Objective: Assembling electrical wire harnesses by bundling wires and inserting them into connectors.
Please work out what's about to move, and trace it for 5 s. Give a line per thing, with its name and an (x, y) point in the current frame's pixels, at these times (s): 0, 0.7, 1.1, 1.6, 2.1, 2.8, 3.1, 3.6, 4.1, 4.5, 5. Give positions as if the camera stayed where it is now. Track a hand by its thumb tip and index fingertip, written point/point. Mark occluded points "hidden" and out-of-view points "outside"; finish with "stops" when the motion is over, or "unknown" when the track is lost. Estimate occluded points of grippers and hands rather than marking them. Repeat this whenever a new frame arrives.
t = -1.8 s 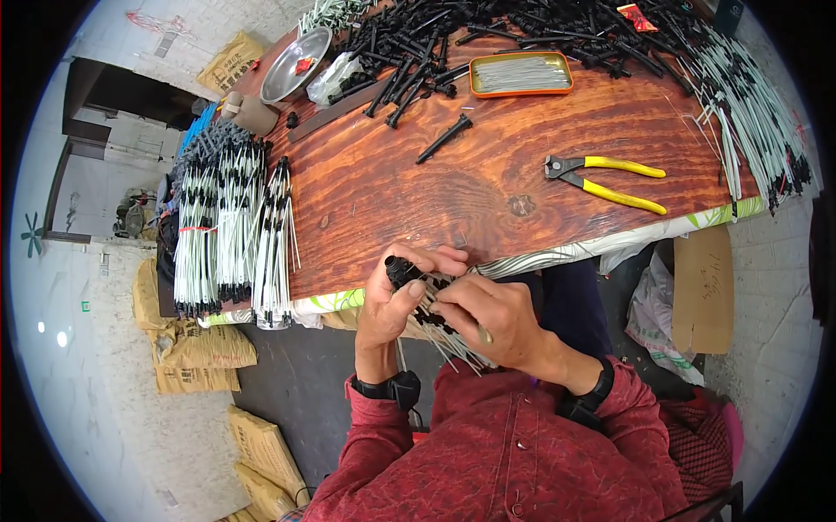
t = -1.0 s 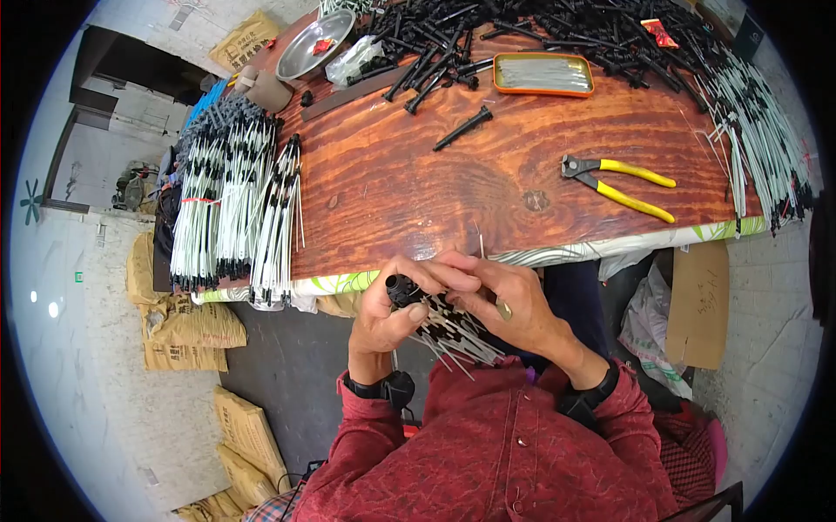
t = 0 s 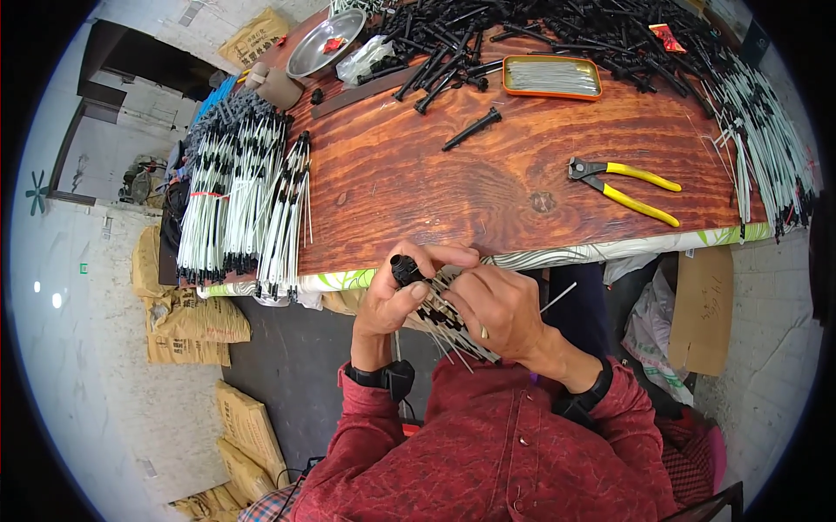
bundle of white rods with black hub: (431, 305) (448, 302) (459, 295) (476, 295) (481, 293) (476, 302) (478, 301) (475, 299) (474, 303) stops
yellow-handled cutting pliers: (620, 184) (620, 184) (620, 184) (620, 184) (620, 184) (620, 184) (620, 184) (622, 185) (559, 262) (558, 249) (566, 262)
left hand: (427, 287)/(430, 272) (444, 279)/(441, 264) (457, 269)/(456, 254) (482, 269)/(479, 251) (494, 271)/(491, 253) (492, 270)/(489, 258) (491, 266)/(489, 252) (494, 267)/(488, 256) (493, 264)/(489, 252) (496, 266)/(491, 247) (499, 275)/(502, 247)
right hand: (453, 294)/(468, 293) (471, 289)/(476, 280) (479, 259)/(474, 243) (484, 247)/(490, 236) (496, 245)/(502, 253) (505, 258)/(499, 256) (510, 262)/(503, 265) (635, 195)/(642, 184) (568, 287)/(560, 262) (588, 257)/(574, 234) (573, 285)/(593, 262)

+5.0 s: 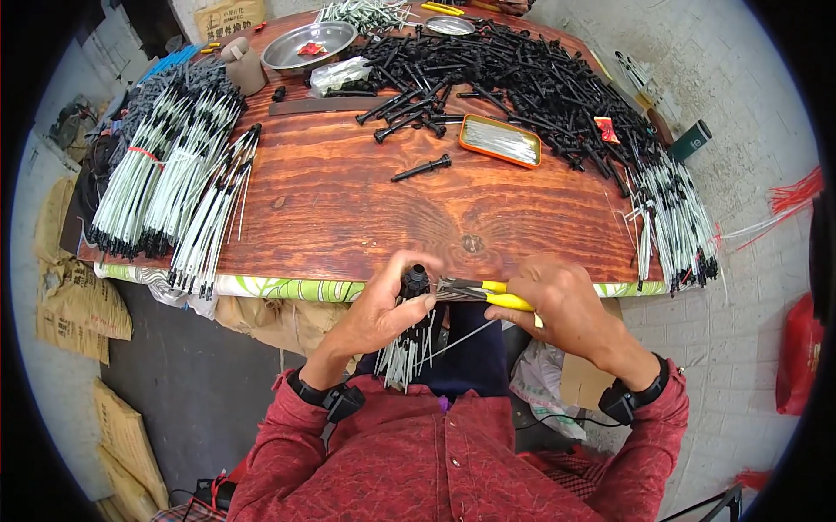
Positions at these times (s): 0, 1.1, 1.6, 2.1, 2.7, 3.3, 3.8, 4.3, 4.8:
bundle of white rods with black hub: (408, 326) (412, 328) (412, 333) (421, 336) (423, 339) (422, 332) (419, 335) (421, 334) (416, 339)
yellow-handled cutting pliers: (494, 294) (488, 299) (490, 315) (499, 331) (505, 325) (503, 320) (488, 337) (500, 321) (474, 337)
left hand: (433, 299)/(436, 275) (437, 301)/(443, 278) (436, 316)/(449, 286) (446, 322)/(463, 291) (449, 327)/(467, 293) (439, 324)/(458, 288) (437, 326)/(454, 294) (444, 321)/(453, 274) (439, 336)/(450, 279)
right hand: (498, 313)/(517, 296) (496, 318)/(498, 299) (493, 330)/(509, 329) (500, 353)/(506, 353) (521, 341)/(522, 317) (517, 350)/(528, 306) (514, 344)/(492, 367) (518, 359)/(526, 300) (486, 370)/(477, 319)

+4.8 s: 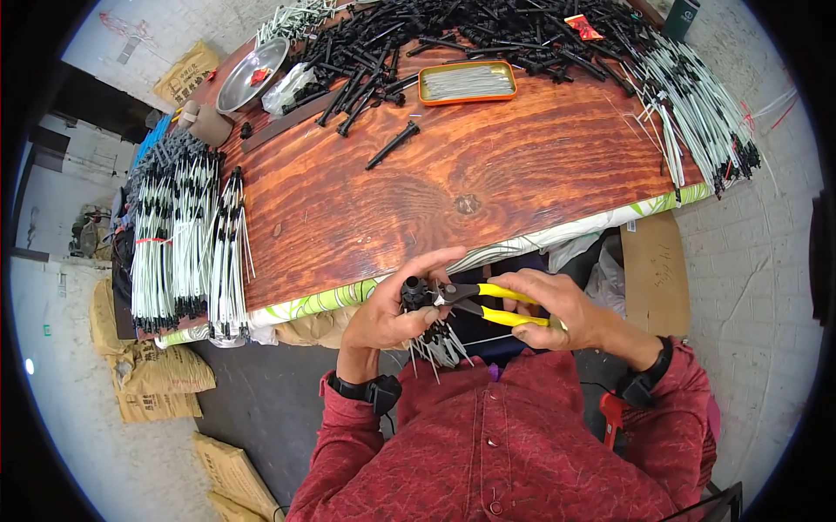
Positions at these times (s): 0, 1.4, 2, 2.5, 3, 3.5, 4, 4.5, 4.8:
bundle of white rods with black hub: (427, 325) (431, 323) (435, 318) (434, 318) (435, 316) (437, 315) (427, 315) (396, 310) (400, 311)
yellow-handled cutting pliers: (495, 304) (507, 300) (505, 306) (507, 283) (504, 277) (508, 274) (500, 270) (468, 260) (442, 243)
left hand: (446, 319)/(452, 250) (451, 308)/(463, 270) (445, 306)/(463, 275) (452, 300)/(465, 264) unknown
right hand: (518, 336)/(494, 285) (538, 322)/(514, 287) (530, 319)/(510, 320) (544, 299)/(525, 272) (534, 293)/(520, 264) (523, 273)/(526, 250) (508, 285)/(509, 263) (475, 290)/(471, 267) (446, 280)/(442, 258)

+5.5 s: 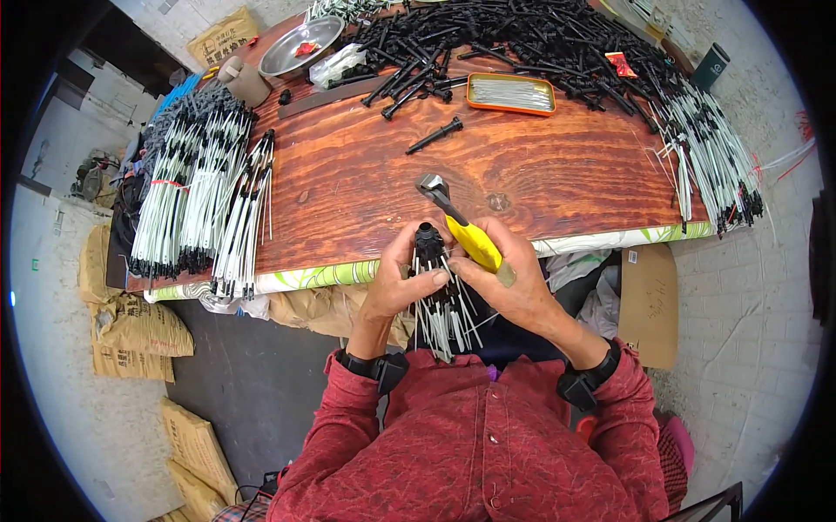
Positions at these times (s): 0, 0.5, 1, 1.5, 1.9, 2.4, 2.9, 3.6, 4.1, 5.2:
yellow-handled cutting pliers: (465, 231) (475, 240) (466, 248) (452, 250) (477, 215) (485, 229) (478, 217) (503, 277) (506, 273) (521, 274)
left hand: (445, 279)/(444, 238) (452, 273)/(449, 237) (455, 264)/(450, 231) (457, 267)/(461, 245) (458, 265)/(457, 244) (448, 267)/(448, 254) (456, 271)/(448, 260) (451, 277)/(453, 244) (456, 278)/(458, 251) (470, 287)/(469, 258)
right hand: (456, 265)/(461, 242) (463, 260)/(468, 237) (461, 263)/(471, 234) (466, 252)/(470, 228) (470, 248)/(475, 227) (478, 258)/(471, 239) (464, 255)/(464, 227) (508, 297)/(520, 300) (519, 298)/(534, 294) (555, 309)/(524, 300)

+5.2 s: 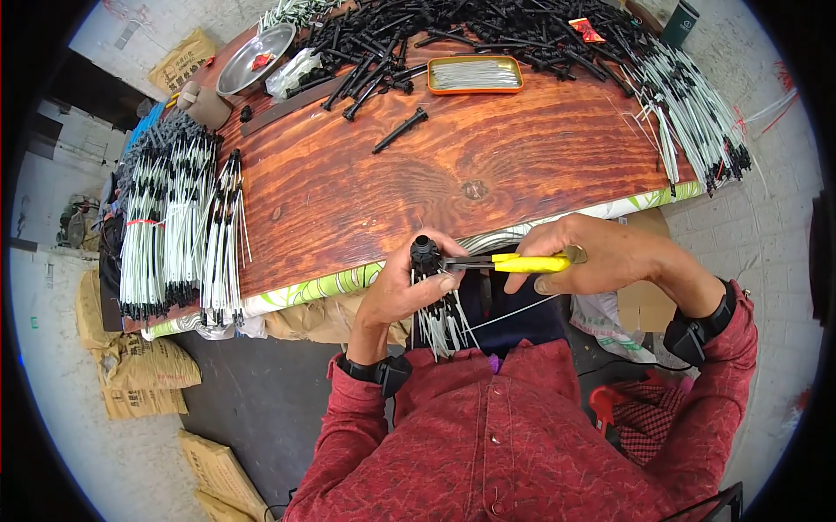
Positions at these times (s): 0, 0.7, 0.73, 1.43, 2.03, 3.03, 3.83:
left hand: (455, 283)/(451, 253) (463, 280)/(454, 256) (463, 279)/(454, 255) (454, 292)/(453, 259) (461, 289)/(459, 257) (471, 293)/(471, 265) (469, 286)/(470, 261)
right hand: (546, 295)/(513, 289) (552, 287)/(526, 284) (553, 285)/(528, 282) (543, 286)/(512, 286) (563, 269)/(515, 268) (557, 298)/(518, 292) (568, 272)/(517, 275)

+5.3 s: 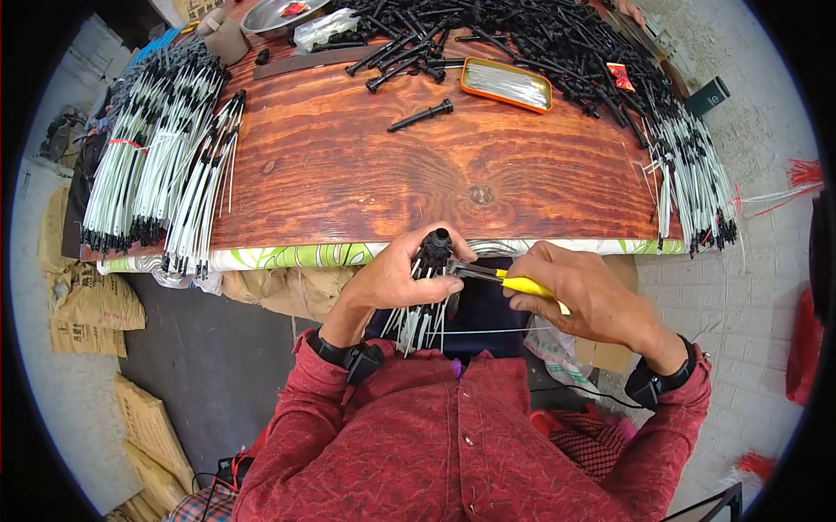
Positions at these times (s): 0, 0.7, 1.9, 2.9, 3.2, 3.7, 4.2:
bundle of white rods with black hub: (425, 288) (424, 293) (411, 300) (416, 295) stops
yellow-handled cutting pliers: (512, 282) (505, 309) (481, 311) (477, 311) (483, 301) (488, 298) (497, 297)
left hand: (459, 291)/(466, 257) (451, 300)/(464, 258) (415, 308)/(432, 265) (424, 306)/(435, 263) (426, 293)/(434, 255) (434, 294)/(444, 260) (444, 295)/(444, 254)
right hand: (522, 310)/(521, 283) (523, 330)/(503, 350) (513, 333)/(497, 349) (509, 310)/(472, 323) (511, 356)/(481, 313) (524, 326)/(484, 299) (530, 326)/(490, 301)

